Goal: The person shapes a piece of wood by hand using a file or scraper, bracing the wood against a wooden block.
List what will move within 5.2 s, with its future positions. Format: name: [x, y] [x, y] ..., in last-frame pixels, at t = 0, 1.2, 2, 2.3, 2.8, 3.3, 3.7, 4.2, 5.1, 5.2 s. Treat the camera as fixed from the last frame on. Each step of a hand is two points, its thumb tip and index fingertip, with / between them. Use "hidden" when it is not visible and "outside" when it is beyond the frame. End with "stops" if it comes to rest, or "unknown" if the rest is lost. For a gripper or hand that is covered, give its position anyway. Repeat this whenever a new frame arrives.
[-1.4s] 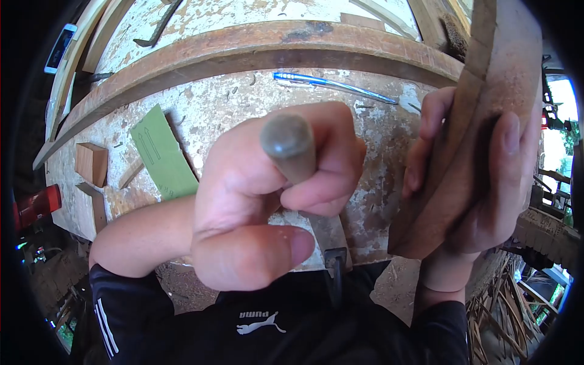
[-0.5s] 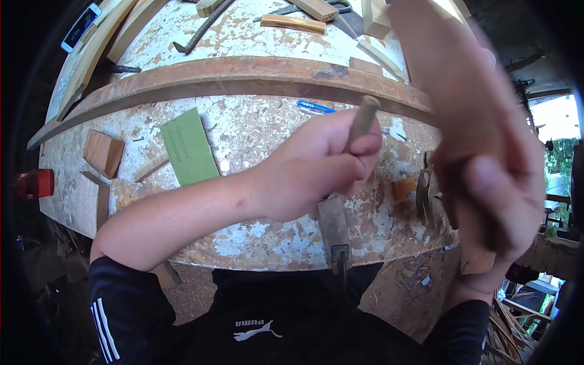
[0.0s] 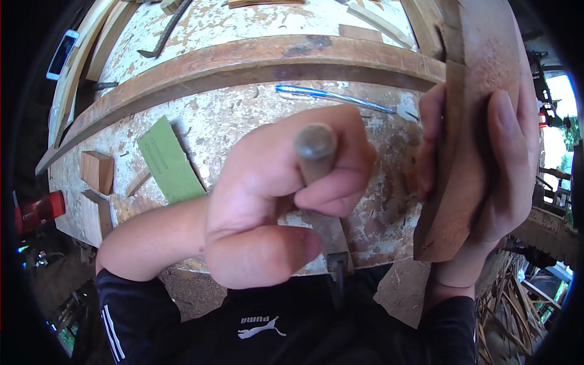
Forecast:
wooden-handled chisel: [318, 173] [330, 183] [361, 140] [302, 136] [317, 143] [328, 166] [327, 169] [338, 143] [281, 152] [284, 160]
curved wooden striking block: [470, 123] [500, 141] [444, 200] [465, 135] [477, 137] [477, 145] [495, 146] [410, 234] [483, 154] [479, 156]
left hand: [305, 243]/[312, 186] [311, 245]/[321, 200] [344, 223]/[349, 185] [298, 108]/[296, 99] [329, 200]/[315, 143] [326, 251]/[315, 179] [325, 252]/[315, 190] [330, 210]/[325, 183] [278, 232]/[278, 167] [281, 240]/[279, 177]
right hand: [511, 81]/[465, 36] [559, 157]/[494, 48] [447, 332]/[463, 32] [520, 124]/[468, 35] [518, 116]/[476, 63] [514, 133]/[469, 50] [532, 160]/[495, 64] [400, 322]/[477, 60] [523, 171]/[487, 70] [523, 175]/[489, 67]

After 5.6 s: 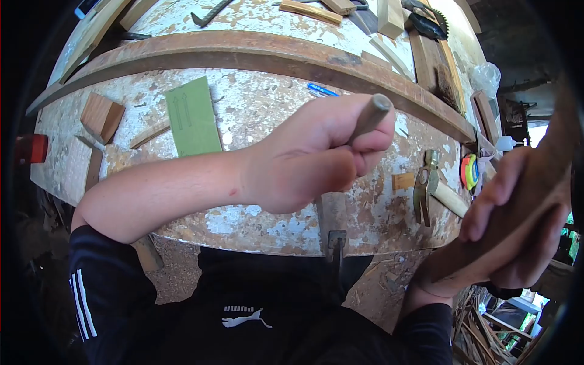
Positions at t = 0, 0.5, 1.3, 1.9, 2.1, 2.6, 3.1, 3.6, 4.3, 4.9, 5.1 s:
wooden-handled chisel: [360, 132] [366, 134] [347, 106] [352, 122] [357, 136] [355, 130] [356, 135] [358, 138] [362, 141] [368, 138] [349, 132]
curved wooden striking block: [529, 196] [541, 170] [451, 127] [462, 133] [508, 165] [511, 162] [518, 170] [520, 174] [515, 176] [455, 153] [502, 163]
left hand: [356, 186]/[347, 146] [358, 172]/[355, 159] [335, 154]/[339, 116] [350, 178]/[340, 139] [351, 190]/[344, 154] [352, 188]/[346, 151] [350, 191]/[344, 158] [351, 193]/[345, 160] [352, 195]/[345, 163] [367, 169]/[346, 162] [354, 181]/[347, 150]
right hand: [531, 206]/[497, 151] [507, 236]/[469, 127] [455, 112]/[460, 71] [477, 128]/[468, 81] [530, 175]/[481, 109] [531, 192]/[477, 138] [533, 205]/[476, 149] [534, 210]/[479, 154] [516, 228]/[478, 163] [464, 220]/[470, 112] [514, 162]/[487, 99]

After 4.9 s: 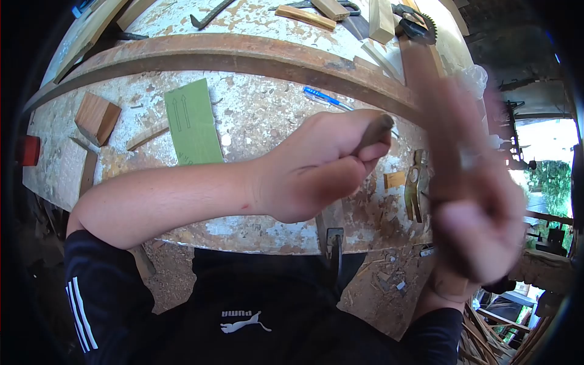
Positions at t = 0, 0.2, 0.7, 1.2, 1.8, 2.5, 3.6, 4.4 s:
wooden-handled chisel: [369, 139] [353, 133] [364, 131] [376, 125] [342, 122] [357, 121] [367, 126] [335, 115]
curved wooden striking block: [447, 151] [489, 158] [460, 139] [463, 136] [450, 145] [473, 156] [516, 136] [459, 135]
left hand: [370, 167]/[347, 161] [359, 177]/[350, 150] [361, 176]/[354, 144] [359, 170]/[370, 136] [353, 114]/[352, 107] [356, 157]/[355, 124] [355, 172]/[358, 137] [337, 109]/[332, 98]
right hand: [458, 208]/[460, 114] [500, 156]/[475, 102] [477, 123]/[465, 88] [483, 141]/[458, 109] [478, 171]/[461, 76] [489, 181]/[473, 104] [499, 173]/[472, 64] [472, 132]/[463, 72]

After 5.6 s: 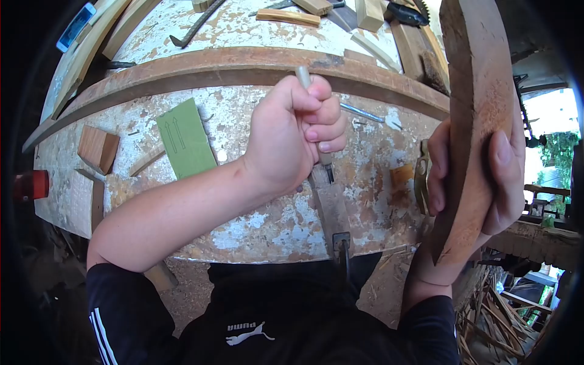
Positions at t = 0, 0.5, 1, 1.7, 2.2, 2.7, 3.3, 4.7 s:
wooden-handled chisel: [317, 123] [368, 122] [377, 124] [345, 142] [343, 112] [352, 116] [328, 119] [395, 113]
curved wooden striking block: [476, 123] [476, 143] [451, 134] [425, 119] [417, 116] [409, 122] [424, 112] [439, 134]
left hand: [312, 96]/[308, 98] [370, 158]/[366, 124] [370, 164]/[377, 126] [352, 111]/[355, 111] [341, 113]/[339, 102] [357, 162]/[357, 124] [330, 105]/[329, 111] [406, 91]/[405, 114]
right hand: [514, 124]/[460, 67] [502, 145]/[457, 97] [522, 157]/[466, 84] [450, 94]/[398, 29] [320, 95]/[325, 28] [364, 127]/[353, 48] [469, 109]/[425, 48] [458, 111]/[440, 89]

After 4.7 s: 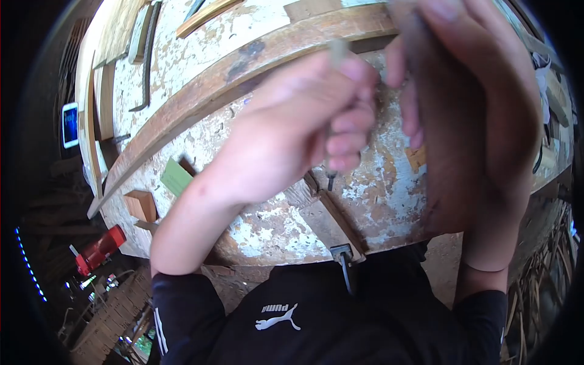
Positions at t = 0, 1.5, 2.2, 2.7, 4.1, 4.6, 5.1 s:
wooden-handled chisel: [334, 114] [282, 132] [331, 121] [331, 119] [308, 112] [321, 114] [318, 112]
curved wooden striking block: [452, 109] [423, 105] [444, 112] [465, 109] [438, 97] [453, 91] [458, 103]
left hand: [345, 56]/[359, 102] [302, 121]/[277, 136] [347, 88]/[321, 129] [350, 88]/[329, 127] [319, 79]/[307, 122] [335, 83]/[319, 129] [330, 82]/[316, 126]
right hand: [476, 64]/[438, 7] [382, 50]/[360, 9] [433, 142]/[394, 66] [392, 135]/[351, 53] [377, 104]/[353, 36] [368, 101]/[348, 35] [385, 84]/[371, 34]

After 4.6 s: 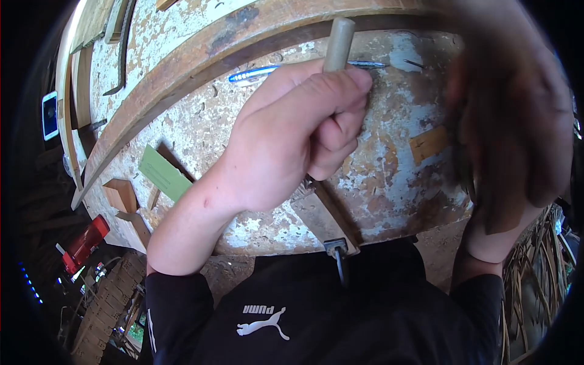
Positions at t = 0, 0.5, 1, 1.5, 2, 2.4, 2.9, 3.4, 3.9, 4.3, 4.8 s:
wooden-handled chisel: [327, 96] [324, 93] [328, 99] [312, 95] [329, 94] [332, 97] [284, 98] [322, 79] [334, 83] [329, 78] [345, 96]
curved wooden striking block: [502, 100] [494, 109] [501, 111] [474, 106] [463, 92] [435, 83] [383, 102] [488, 75] [503, 99] [439, 80] [492, 85]
left hand: [347, 60]/[323, 115] [342, 58]/[320, 110] [345, 67]/[323, 115] [337, 54]/[308, 111] [358, 68]/[331, 122] [358, 86]/[332, 134] [298, 67]/[270, 119] [352, 71]/[328, 113] [355, 75]/[330, 119] [351, 68]/[330, 110] [368, 92]/[338, 135]
right hand: [410, 92]/[372, 5] [422, 71]/[394, 10] [425, 63]/[400, 8] [440, 80]/[417, 20] [440, 67]/[417, 13] [447, 74]/[426, 26] [460, 89]/[400, 16] unknown

